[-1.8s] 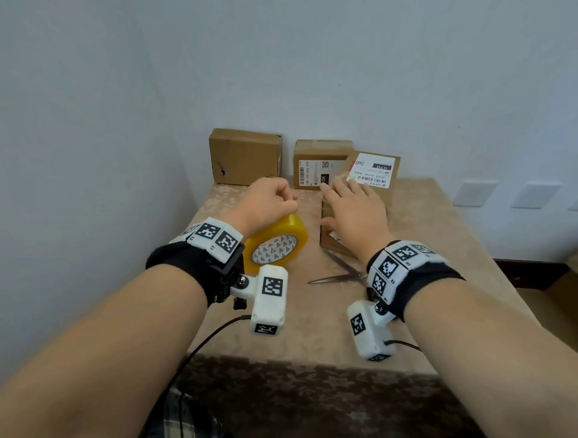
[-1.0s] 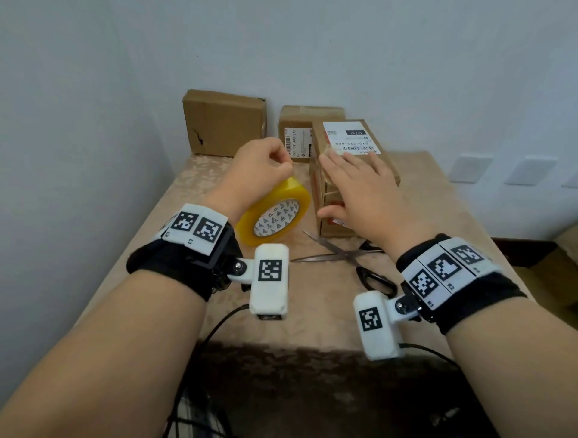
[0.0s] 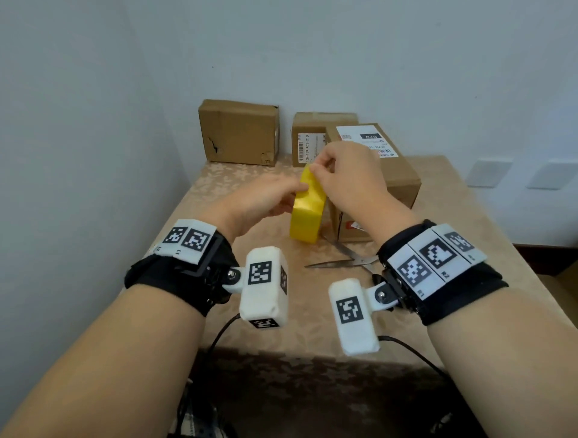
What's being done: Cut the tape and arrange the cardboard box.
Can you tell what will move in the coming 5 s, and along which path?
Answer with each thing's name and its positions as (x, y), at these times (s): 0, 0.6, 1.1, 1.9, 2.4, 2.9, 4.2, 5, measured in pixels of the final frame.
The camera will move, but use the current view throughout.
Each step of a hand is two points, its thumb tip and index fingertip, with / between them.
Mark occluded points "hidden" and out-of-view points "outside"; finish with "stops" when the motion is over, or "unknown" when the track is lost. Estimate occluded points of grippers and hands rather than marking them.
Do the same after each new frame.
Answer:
yellow packing tape roll: (308, 206) (293, 198) (299, 196) (307, 211) (307, 214) (311, 217) (307, 216) (304, 217)
left hand: (311, 183)/(312, 196) (315, 153)/(297, 172) (326, 194)/(320, 158) (355, 183)/(365, 158) (358, 188)/(361, 172) (357, 195)/(358, 177) (327, 211)/(327, 178) (328, 205)/(322, 176)
right hand: (313, 155)/(314, 164) (342, 146)/(343, 161) (360, 139)/(371, 161) (388, 149)/(397, 162) (382, 161)/(397, 167) (357, 180)/(346, 170) (345, 183)/(357, 157) (365, 163)/(361, 163)

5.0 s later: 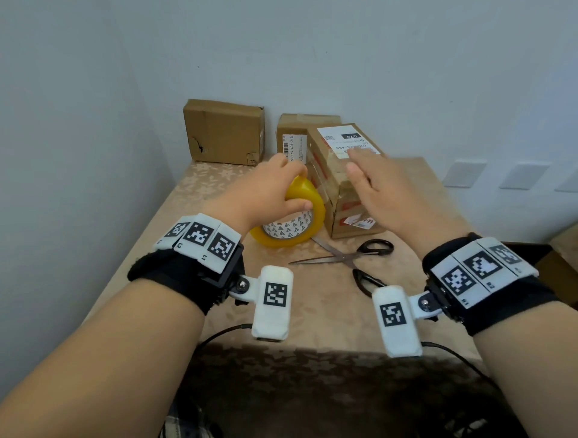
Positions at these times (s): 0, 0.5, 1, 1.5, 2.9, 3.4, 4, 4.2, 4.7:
yellow packing tape roll: (288, 215) (294, 216) (292, 220) (288, 217) (289, 215) (250, 212) (245, 228) (254, 221) (257, 221)
black-handled scissors: (345, 258) (346, 259) (408, 247) (358, 230) (345, 216) (339, 242) (330, 254) stops
left hand: (311, 203)/(306, 175) (320, 198)/(313, 174) (312, 193)/(316, 183) (312, 178)/(305, 183) (314, 182)/(311, 187) (272, 165)/(265, 171) (277, 187)/(274, 192) (282, 213)/(279, 190) (279, 188)/(280, 193)
right hand: (345, 163)/(342, 163) (366, 286)/(360, 240) (404, 264)/(404, 256) (334, 221)/(359, 255) (321, 205)/(336, 229) (327, 262)/(356, 266) (274, 201)/(281, 206) (283, 190)/(289, 198) (294, 180)/(294, 167)

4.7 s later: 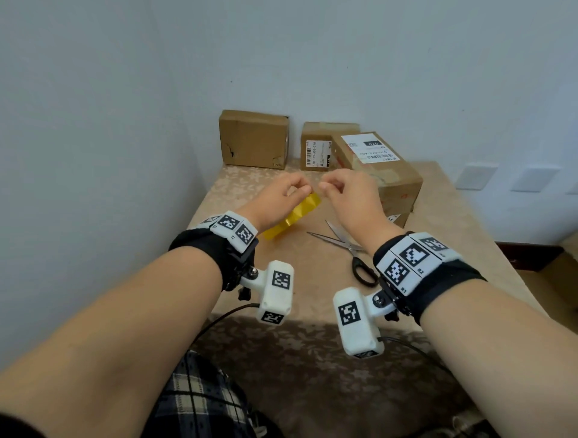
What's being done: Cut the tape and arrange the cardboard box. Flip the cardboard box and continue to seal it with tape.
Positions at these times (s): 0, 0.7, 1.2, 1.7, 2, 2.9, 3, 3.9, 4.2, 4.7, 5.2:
yellow packing tape roll: (291, 217) (296, 219) (254, 211) (259, 215) stops
cardboard box with red print and shipping label: (378, 176) (378, 176) (372, 179) (374, 177) (377, 180) (377, 182) (377, 182) (356, 167) (344, 164) (390, 138) (377, 157)
left hand: (309, 189)/(310, 193) (316, 194)/(313, 197) (303, 217)/(303, 196) (356, 193)/(372, 173) (358, 190)/(379, 167) (378, 191)/(371, 164) (377, 192)/(372, 162) (353, 155)/(310, 148) (351, 170)/(287, 146) (354, 155)/(364, 143) (332, 176)/(322, 158)
right hand: (323, 183)/(323, 171) (320, 191)/(325, 196) (357, 178)/(370, 166) (363, 201)/(383, 161) (371, 204)/(384, 165) (412, 193)/(391, 171) (416, 195)/(399, 168) (394, 179)/(381, 160) (379, 186)/(365, 157) (377, 168)/(424, 125) (429, 141)/(431, 147)

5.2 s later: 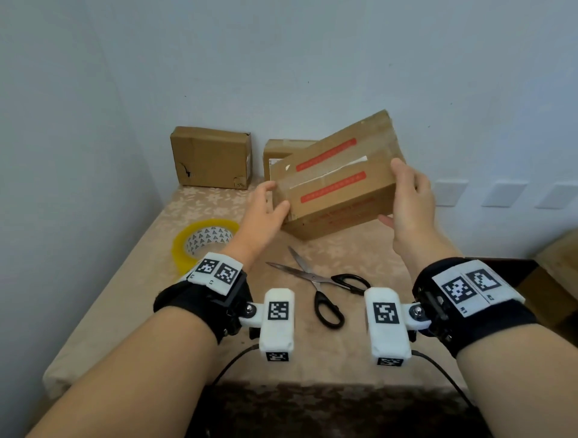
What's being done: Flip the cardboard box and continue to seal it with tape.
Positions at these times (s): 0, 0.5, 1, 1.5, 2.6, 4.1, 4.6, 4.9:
cardboard box with red print and shipping label: (336, 177) (340, 187) (340, 183) (346, 175) (295, 204) (326, 202) stops
left hand: (289, 199)/(279, 178) (297, 181)/(273, 161) (310, 180)/(284, 166) (313, 192)/(305, 203) (315, 201)/(314, 184) (324, 190)/(318, 189) (294, 191)/(291, 187) (253, 267)/(243, 223)
right hand: (391, 158)/(395, 165) (413, 155)/(390, 176) (340, 176)/(370, 195) (344, 185)/(381, 166) (318, 201)/(322, 199) (334, 194)/(355, 192) (327, 190)/(350, 192) (329, 196)/(333, 183)

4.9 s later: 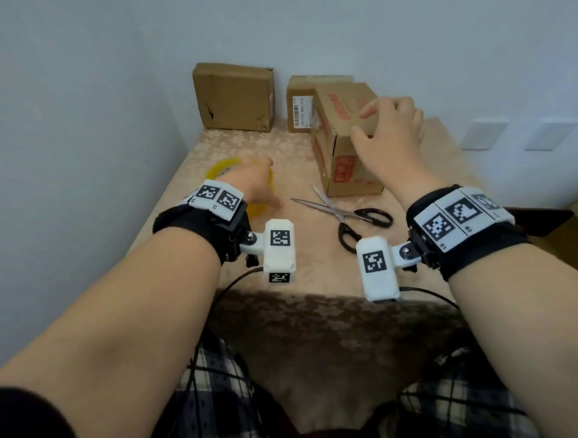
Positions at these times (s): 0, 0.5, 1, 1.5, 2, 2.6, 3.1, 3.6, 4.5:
yellow packing tape roll: (238, 183) (292, 116) (288, 129) (284, 147) (278, 161) (291, 134) (279, 117) (281, 127) (299, 140)
left hand: (280, 201)/(270, 160) (303, 117)/(305, 81) (297, 133)/(310, 98) (297, 111)/(296, 103) (291, 110)/(293, 124) (317, 78)/(300, 109) (306, 81)/(292, 109) (308, 93)/(280, 107) (326, 106)/(306, 114)
right hand: (358, 126)/(362, 112) (313, 113)/(329, 81) (310, 99)/(314, 103) (313, 102)/(312, 108) (330, 88)/(328, 94) (361, 80)/(362, 93) (368, 53)/(369, 63) (381, 78)/(380, 97) (389, 99)/(392, 105)

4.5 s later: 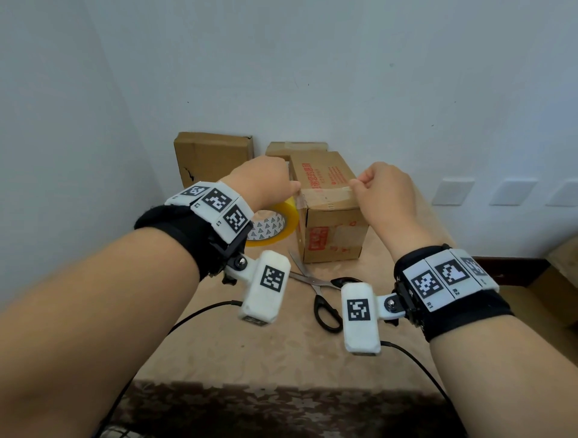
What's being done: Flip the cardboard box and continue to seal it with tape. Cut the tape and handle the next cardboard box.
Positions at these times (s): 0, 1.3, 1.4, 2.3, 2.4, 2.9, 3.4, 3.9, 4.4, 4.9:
yellow packing tape roll: (266, 220) (267, 234) (268, 235) (271, 242) (269, 245) (262, 246) (266, 243) (267, 243) (267, 243) (260, 247)
left hand: (297, 181)/(276, 190) (286, 233)/(281, 195) (288, 230)/(289, 190) (287, 233)/(291, 203) (286, 231)/(293, 204) (293, 230)/(292, 204) (291, 227)/(286, 201) (288, 222)/(287, 198) (284, 231)/(288, 203) (267, 230)/(284, 207)
right hand: (356, 174)/(359, 180) (293, 203)/(313, 179) (295, 202)/(316, 179) (309, 204)/(323, 177) (312, 203)/(323, 177) (310, 209)/(323, 180) (305, 211)/(327, 178) (312, 204)/(326, 177) (325, 246)/(338, 242) (339, 306)/(336, 287)

